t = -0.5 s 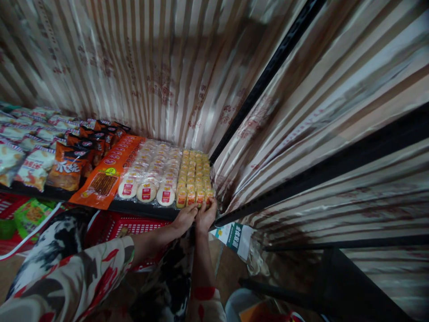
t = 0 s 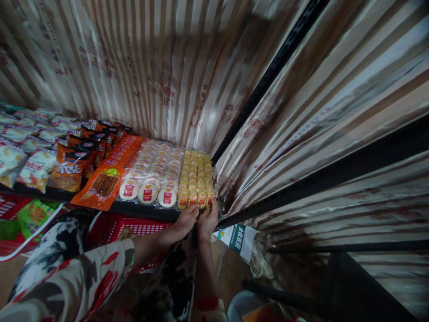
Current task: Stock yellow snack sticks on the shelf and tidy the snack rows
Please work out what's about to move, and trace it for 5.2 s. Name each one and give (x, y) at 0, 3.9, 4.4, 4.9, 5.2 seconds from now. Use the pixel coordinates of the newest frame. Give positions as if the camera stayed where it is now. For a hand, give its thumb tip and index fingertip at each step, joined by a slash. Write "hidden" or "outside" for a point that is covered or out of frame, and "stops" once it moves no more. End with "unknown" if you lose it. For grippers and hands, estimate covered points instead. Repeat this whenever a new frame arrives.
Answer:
yellow snack packet with red label: hidden (127, 230) (126, 238) (130, 239) (134, 240)
left hand: (197, 210)/(202, 205) (129, 235)/(128, 232) (130, 235)/(128, 240) unknown

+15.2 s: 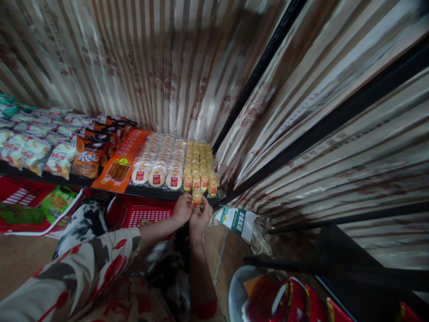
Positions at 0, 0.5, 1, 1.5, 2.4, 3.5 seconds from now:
yellow snack packet with red label: (197, 197) (203, 192) stops
left hand: (191, 206)/(193, 201) (197, 199)/(200, 195) (198, 195)/(200, 192) (199, 194)/(200, 190) (198, 197)/(201, 195) (198, 198)/(203, 197)
right hand: (199, 206)/(202, 198) (204, 203)/(207, 194) (206, 201)/(208, 192) (206, 200)/(207, 192) (206, 201)/(208, 192) (205, 204)/(208, 193)

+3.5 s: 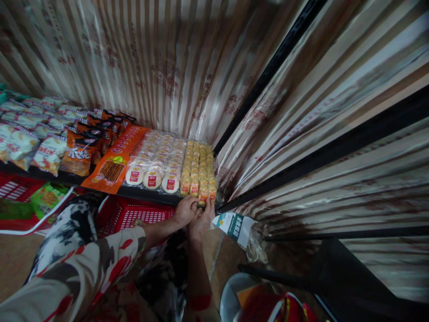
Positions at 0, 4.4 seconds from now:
left hand: (194, 203)/(200, 202) (132, 226)/(136, 222)
right hand: (202, 211)/(206, 198) (146, 215)/(145, 213)

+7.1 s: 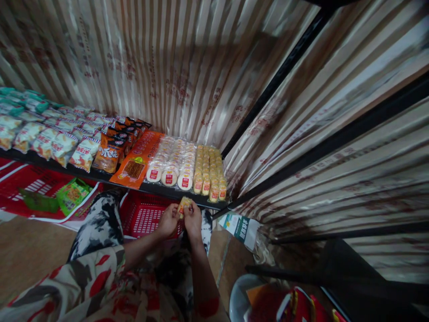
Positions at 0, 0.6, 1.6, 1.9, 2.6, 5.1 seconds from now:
yellow snack packet with red label: (184, 206) (201, 197) (207, 191) stops
left hand: (179, 213)/(181, 208) (196, 203)/(198, 201) (201, 198)/(202, 195) stops
right hand: (186, 206)/(188, 201) (203, 204)/(206, 197) (209, 202)/(208, 194) (215, 205)/(215, 197) (213, 205)/(213, 196) unknown

